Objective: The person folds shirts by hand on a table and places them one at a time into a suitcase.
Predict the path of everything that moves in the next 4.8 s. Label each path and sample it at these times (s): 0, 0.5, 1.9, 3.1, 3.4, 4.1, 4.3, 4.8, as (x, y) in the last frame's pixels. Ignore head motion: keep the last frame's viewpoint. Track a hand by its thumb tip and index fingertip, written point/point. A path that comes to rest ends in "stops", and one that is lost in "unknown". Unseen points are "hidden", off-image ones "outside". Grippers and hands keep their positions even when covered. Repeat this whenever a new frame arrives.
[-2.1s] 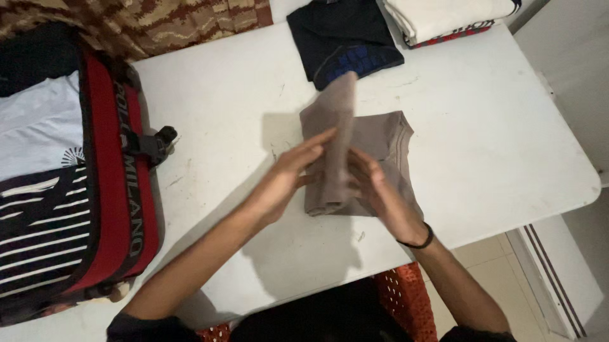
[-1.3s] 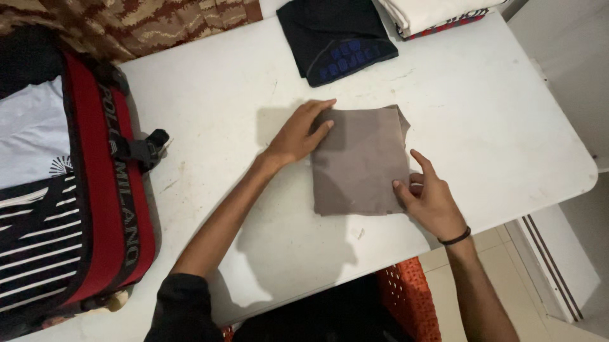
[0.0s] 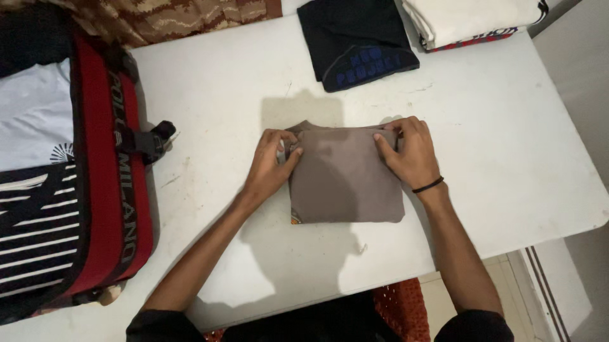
left hand: (301, 151)/(296, 140) (301, 136)/(298, 131) (327, 203)/(310, 168) (334, 172)/(336, 138) (321, 148)/(317, 115) (321, 173)/(311, 134) (313, 180)/(301, 145) (301, 228)/(288, 220)
right hand: (377, 138)/(388, 128) (379, 126)/(389, 121) (333, 163)/(325, 138) (354, 130)/(365, 104) (371, 149)/(387, 118) (367, 177)/(384, 145) (354, 195)/(372, 155) (310, 204)/(311, 171)

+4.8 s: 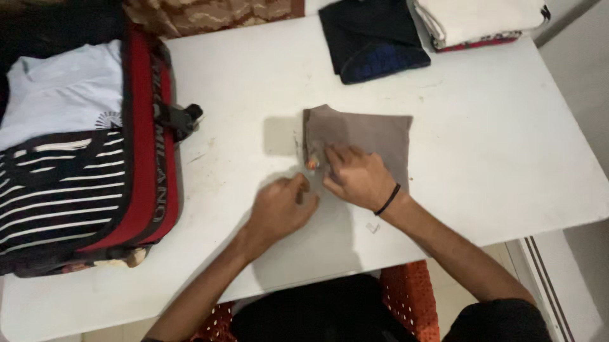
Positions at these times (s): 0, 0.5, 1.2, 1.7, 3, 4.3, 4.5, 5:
gray-brown T-shirt: (358, 152) (298, 86) (312, 129) (315, 130) (318, 134) (319, 133) stops
left hand: (317, 198)/(305, 192) (364, 169)/(295, 104) (262, 177)/(287, 153) (284, 125)/(262, 96) (273, 114)/(269, 95) (283, 122)/(278, 99) stops
right hand: (326, 177)/(329, 146) (330, 31)/(334, 22) (360, 150)/(368, 125) (327, 127)/(333, 99) (278, 89)/(285, 86) (326, 100)/(322, 83) (331, 98)/(322, 83) (334, 85)/(334, 77)

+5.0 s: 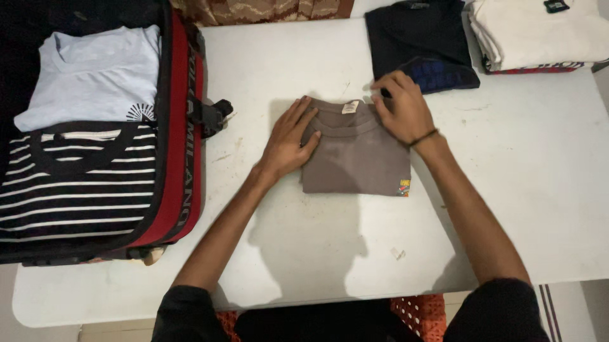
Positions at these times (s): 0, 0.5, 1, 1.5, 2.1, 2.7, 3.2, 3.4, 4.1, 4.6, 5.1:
gray-brown T-shirt: (356, 150) (354, 150) (356, 145) (352, 146) (356, 152) (273, 100) outside outside (41, 68) (65, 71) (48, 72)
left hand: (319, 134)/(315, 108) (348, 152)/(341, 115) (351, 158)/(350, 123) (306, 150)/(294, 129) (305, 168)/(304, 165) (167, 130)/(149, 100) outside outside (5, 54)/outside (19, 50)/(15, 28) outside
right hand: (375, 99)/(375, 90) (370, 126)/(369, 104) (369, 155)/(377, 123) (389, 143)/(416, 119) (390, 152)/(406, 126) (344, 76)/(351, 28) outside (38, 32)/outside (35, 24)/(58, 6) (39, 51)/(70, 5) (48, 116)/(53, 35)

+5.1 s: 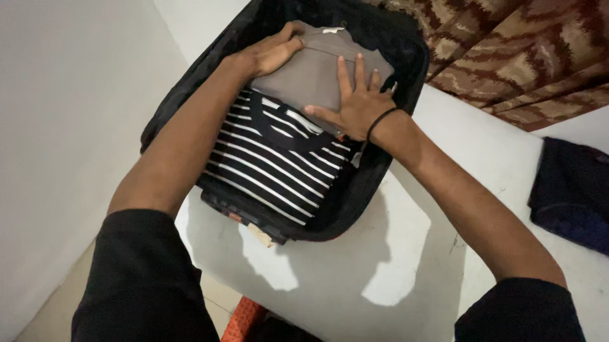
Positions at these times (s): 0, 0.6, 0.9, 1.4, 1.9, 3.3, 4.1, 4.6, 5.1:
left hand: (298, 43)/(299, 26) (303, 36)/(303, 29) (309, 48)/(300, 31) (298, 62)/(281, 38) (291, 62)/(279, 37) (296, 78)/(282, 53) (295, 75)/(284, 47) (295, 83)/(280, 50) (297, 72)/(290, 47)
right hand: (305, 112)/(341, 58) (310, 117)/(342, 62) (317, 100)/(345, 61) (292, 38)/(290, 21) (299, 24)/(300, 20) (288, 1)/(298, 17) (319, 103)/(363, 59) (315, 129)/(340, 74) (302, 51)/(322, 32)

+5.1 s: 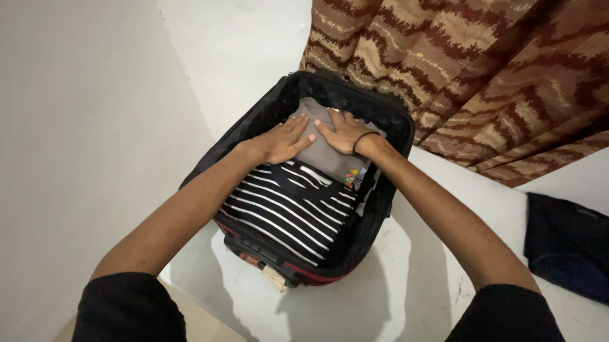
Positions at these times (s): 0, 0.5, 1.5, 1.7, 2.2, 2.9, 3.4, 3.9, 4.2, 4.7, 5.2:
gray-brown T-shirt: (328, 144) (331, 140) (342, 146) stops
black T-shirt with blue print: (569, 245) (569, 245) (569, 245) (569, 245) (530, 234) (531, 232) (517, 238) (423, 266) (424, 267) (429, 265) (437, 269)
left hand: (311, 137)/(305, 117) (310, 142)/(305, 119) (522, 192)/(526, 158) (580, 236)/(585, 204) (569, 295)/(584, 257) (578, 291)/(594, 266) (553, 292)/(560, 273) outside/(508, 325) (468, 267)/(460, 240) (448, 247)/(434, 240) (450, 243)/(443, 238)
right hand: (316, 122)/(330, 106) (314, 174)/(338, 132) (529, 243)/(551, 223) (568, 261)/(595, 247) (598, 302)/outside outside outside (549, 309)/(530, 295) (549, 301)/(529, 281) (483, 295)/(497, 273) (464, 272)/(486, 254)

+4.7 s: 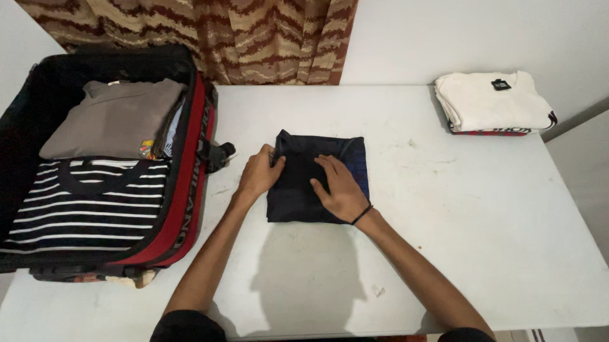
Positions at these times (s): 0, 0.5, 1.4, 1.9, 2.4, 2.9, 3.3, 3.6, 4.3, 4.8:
black T-shirt with blue print: (317, 179) (320, 179) (323, 177) (323, 178) (324, 176) (341, 173) (367, 175) (367, 176) (374, 176) (375, 180)
left hand: (284, 159)/(274, 159) (283, 155)/(283, 153) (291, 147)/(299, 146) (286, 162)/(296, 136) (299, 175)/(310, 137) (320, 180)/(317, 156) (324, 187)/(316, 157) (331, 193)/(324, 161) (355, 213)/(360, 188) (323, 181)/(323, 185)
right hand: (312, 182)/(318, 159) (293, 172)/(308, 148) (300, 165)/(306, 147) (311, 158)/(314, 140) (304, 161)/(316, 131) (379, 144)/(391, 123) (446, 159)/(458, 140) (454, 153)/(475, 136) (447, 177)/(463, 160) (383, 174)/(393, 153)

